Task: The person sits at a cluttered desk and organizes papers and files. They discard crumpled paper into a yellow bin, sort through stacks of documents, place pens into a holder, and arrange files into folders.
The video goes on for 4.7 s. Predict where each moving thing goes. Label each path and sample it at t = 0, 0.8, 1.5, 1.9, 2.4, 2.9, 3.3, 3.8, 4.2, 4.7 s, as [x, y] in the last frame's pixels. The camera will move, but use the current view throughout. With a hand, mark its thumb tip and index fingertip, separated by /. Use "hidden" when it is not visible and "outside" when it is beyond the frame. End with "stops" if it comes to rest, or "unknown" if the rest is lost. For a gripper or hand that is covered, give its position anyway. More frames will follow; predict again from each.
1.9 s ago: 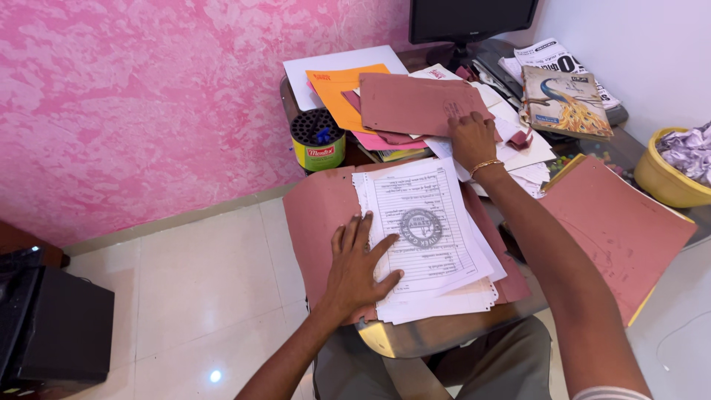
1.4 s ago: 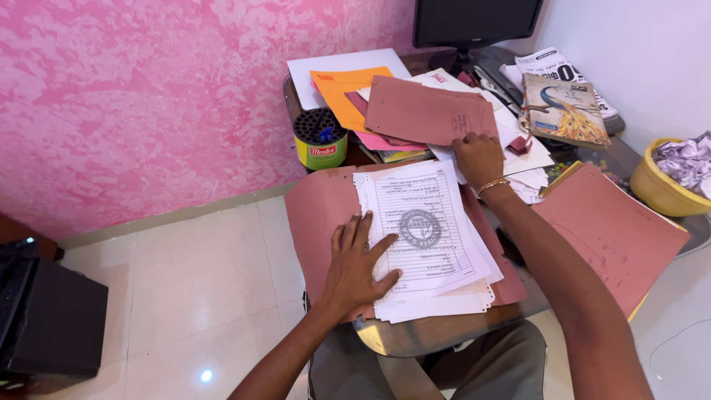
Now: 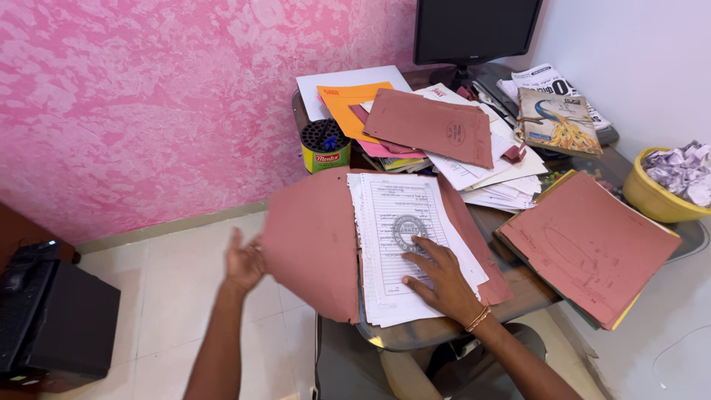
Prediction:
reddish-brown folder with printed papers: [383, 250] [416, 236] [403, 266] [402, 267] [427, 247] [479, 265] [518, 251] [581, 254] stops
left hand: [233, 224]/[269, 232] [411, 274]/[416, 243] [378, 269]/[367, 234] [378, 268]/[380, 227] [381, 261]/[390, 219] [438, 264]/[442, 213] [477, 250]/[489, 207] [543, 233]/[557, 200] [560, 260]/[566, 233] [536, 300]/[566, 272]
right hand: [404, 281]/[406, 255] [494, 272]/[501, 258] [454, 309]/[458, 302] [440, 312]/[439, 304] [526, 302]/[539, 277] [569, 295]/[575, 263] [569, 296]/[580, 272] [617, 295]/[633, 282] [594, 282]/[617, 270] [617, 286]/[645, 274]

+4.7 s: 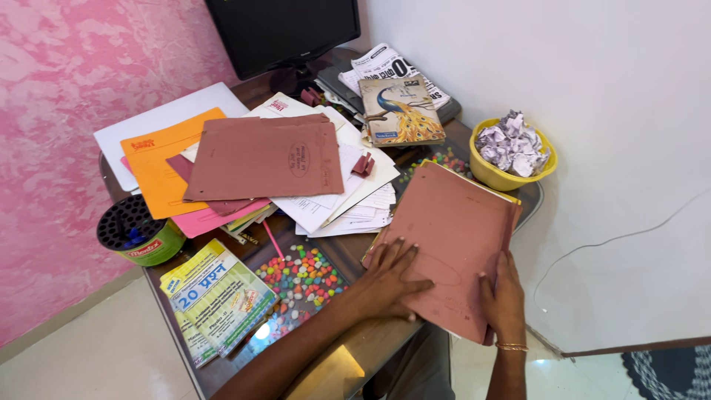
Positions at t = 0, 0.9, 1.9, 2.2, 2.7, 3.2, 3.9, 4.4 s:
reddish-brown folder with handwritten label: [265, 158] [258, 158] [265, 226] [273, 309] [277, 331] [274, 338] stops
left hand: [414, 322]/[434, 282] [291, 225]/[277, 203] [242, 259]/[216, 219] [215, 334]/[200, 295] [251, 389]/[235, 360] outside/[316, 369] [242, 398]/[209, 379] outside/[187, 392]
right hand: [483, 272]/[503, 250] [305, 205]/[299, 186] [282, 276]/[277, 263] [317, 306]/[322, 274] [323, 352]/[322, 328] [330, 363]/[317, 340] [334, 369]/[336, 340] [335, 377]/[337, 350]

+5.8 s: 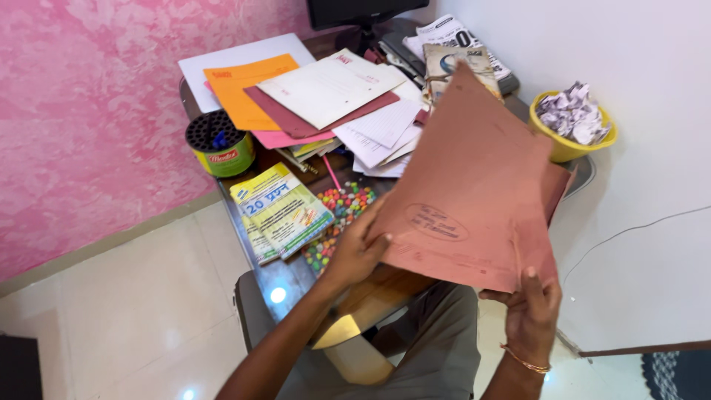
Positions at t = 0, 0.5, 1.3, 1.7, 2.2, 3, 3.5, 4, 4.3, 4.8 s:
reddish-brown folder with handwritten label: [472, 189] [499, 202] [569, 199] stops
white Veer office file: [331, 88] [331, 88] [333, 81] [331, 82] [338, 90] [385, 141] [474, 189] [517, 218] [513, 209] [506, 201]
left hand: [389, 236]/[385, 194] [437, 202]/[440, 188] [320, 145]/[306, 123] [318, 144]/[302, 121] [340, 143]/[301, 114] [321, 125]/[310, 106] [423, 182]/[413, 147] [456, 222]/[458, 195] [457, 222]/[453, 195] [456, 217]/[452, 191]
right hand: [529, 268]/[514, 253] [522, 261]/[549, 242] [337, 124]/[330, 105] [331, 116]/[329, 109] [321, 114]/[320, 109] [450, 167]/[486, 134] [510, 230]/[524, 214] [530, 252]/[560, 241] [527, 247]/[566, 235] [521, 241]/[552, 234]

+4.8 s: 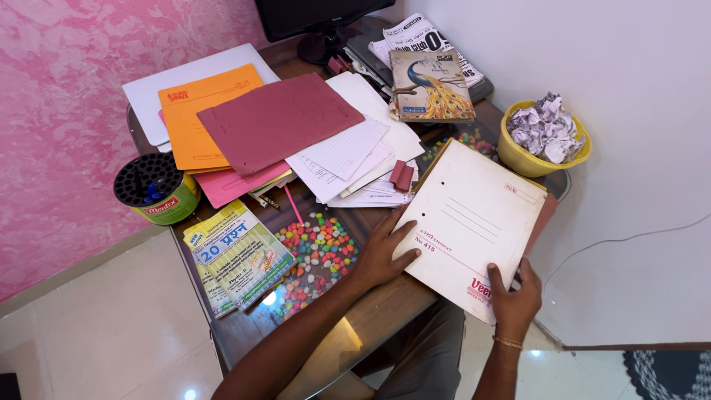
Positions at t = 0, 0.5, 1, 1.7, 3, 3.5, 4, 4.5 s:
white Veer office file: [471, 228] [471, 229] [465, 225] [453, 224] stops
peacock-cover notebook: [431, 86] [431, 86] [431, 86] [431, 86] [431, 86] [421, 86] [425, 78] [364, 131]
pair of yellow question booklets: [238, 256] [238, 256] [238, 256] [235, 255] [220, 257] stops
left hand: [418, 252]/[413, 222] [413, 248]/[408, 223] [398, 243]/[396, 220] [254, 300]/[221, 259] [280, 266]/[260, 238] [399, 128]/[389, 107] [411, 107]/[394, 91] [337, 163]/[319, 123]
right hand: [490, 267]/[521, 256] [492, 270]/[525, 257] [487, 277]/[510, 265] [279, 298]/[269, 259] [324, 238]/[321, 214] [441, 116]/[440, 111] [433, 96]/[438, 92] [393, 184]/[399, 152]

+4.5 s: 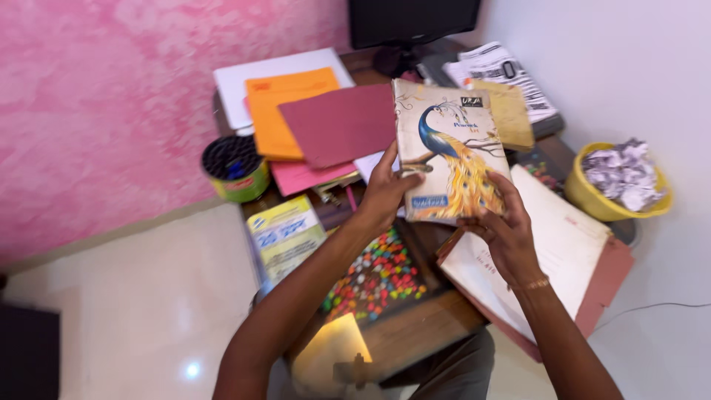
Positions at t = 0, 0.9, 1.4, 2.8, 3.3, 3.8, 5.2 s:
peacock-cover notebook: [450, 152] [342, 249] [347, 244] [352, 265] [357, 269] stops
pair of yellow question booklets: [289, 239] [266, 243] [279, 238] [308, 265] [298, 269] [305, 269] [305, 269]
pink pen: [351, 200] [351, 200] [351, 200] [351, 200] [348, 195] [304, 177] [246, 159]
left hand: [423, 179]/[410, 137] [280, 274]/[276, 254] [281, 246]/[248, 224] [280, 287]/[262, 257] [323, 256]/[314, 228] [285, 225]/[273, 188] [237, 165]/[235, 141]
right hand: [479, 210]/[489, 179] [377, 279]/[382, 252] [379, 271]/[383, 248] [356, 296]/[342, 260] [354, 208]/[355, 197] [302, 190]/[294, 176] [256, 148]/[257, 145]

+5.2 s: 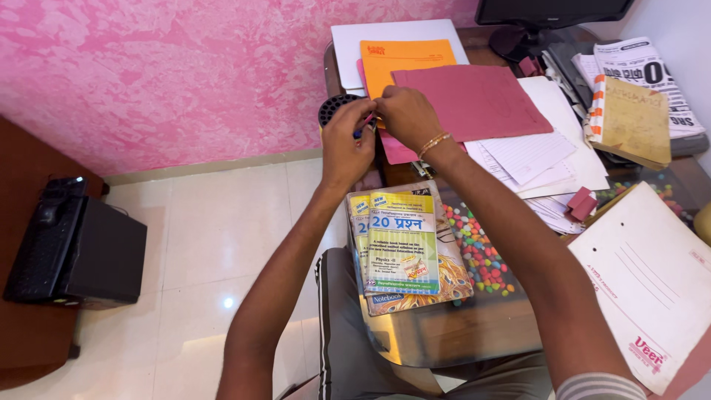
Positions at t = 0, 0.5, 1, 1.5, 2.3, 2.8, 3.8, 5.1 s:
bunch of silver and black pens: [421, 169] [421, 163] [421, 165] [447, 159] [350, 80] [354, 87] [353, 83] [352, 100]
left hand: [366, 126]/[373, 100] [406, 172]/[414, 165] [414, 186]/[424, 168] [438, 167]/[441, 143] [357, 74]/[353, 61] [363, 81]/[360, 69] [357, 94]/[351, 84] [411, 199]/[412, 185]
right hand: [377, 111]/[379, 109] [430, 167]/[433, 161] [426, 171]/[428, 165] [461, 162]/[460, 149] [363, 65]/[353, 56] [371, 71]/[355, 63] [368, 73]/[355, 65] [466, 170]/[465, 155]

